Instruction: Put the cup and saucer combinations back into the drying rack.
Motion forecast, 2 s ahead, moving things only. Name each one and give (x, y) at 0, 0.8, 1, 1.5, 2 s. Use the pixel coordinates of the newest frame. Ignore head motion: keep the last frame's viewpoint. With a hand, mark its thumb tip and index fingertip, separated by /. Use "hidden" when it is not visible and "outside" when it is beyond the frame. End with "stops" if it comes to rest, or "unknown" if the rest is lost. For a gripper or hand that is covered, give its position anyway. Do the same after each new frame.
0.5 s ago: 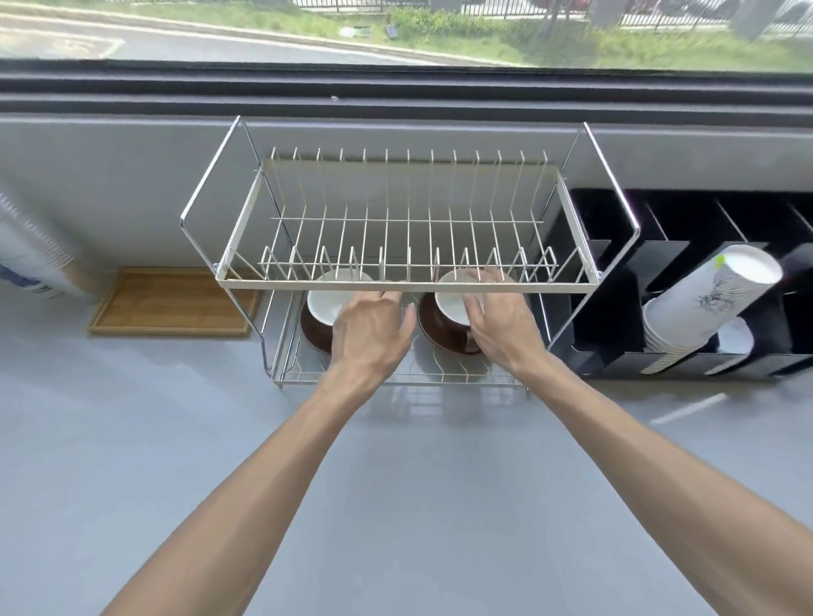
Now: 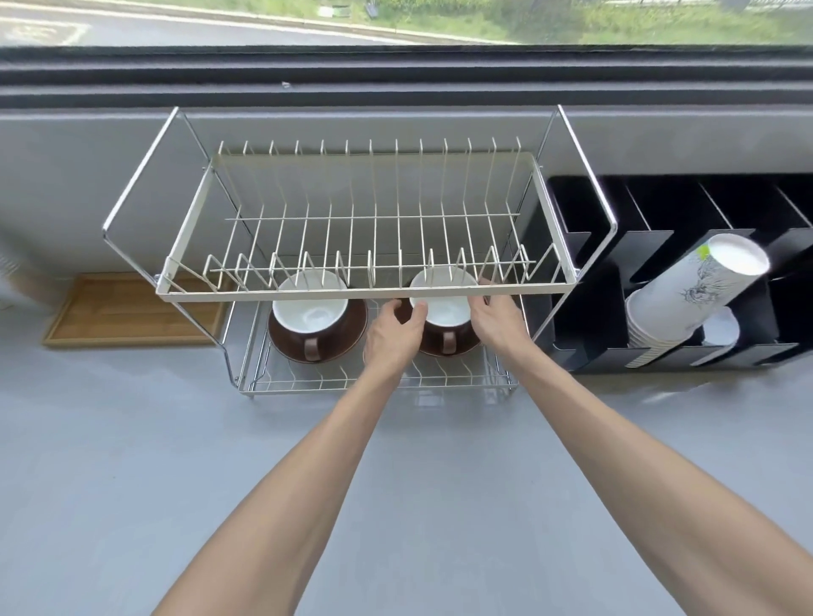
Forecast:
left hand: (424, 301)/(401, 300) (416, 312)/(395, 302) (414, 310)/(391, 303) (288, 315)/(274, 310) (286, 314)/(276, 311)
right hand: (471, 282)/(470, 278) (477, 302)/(474, 296) (474, 301)/(474, 297) (367, 304)/(375, 277) (342, 298)/(348, 311)

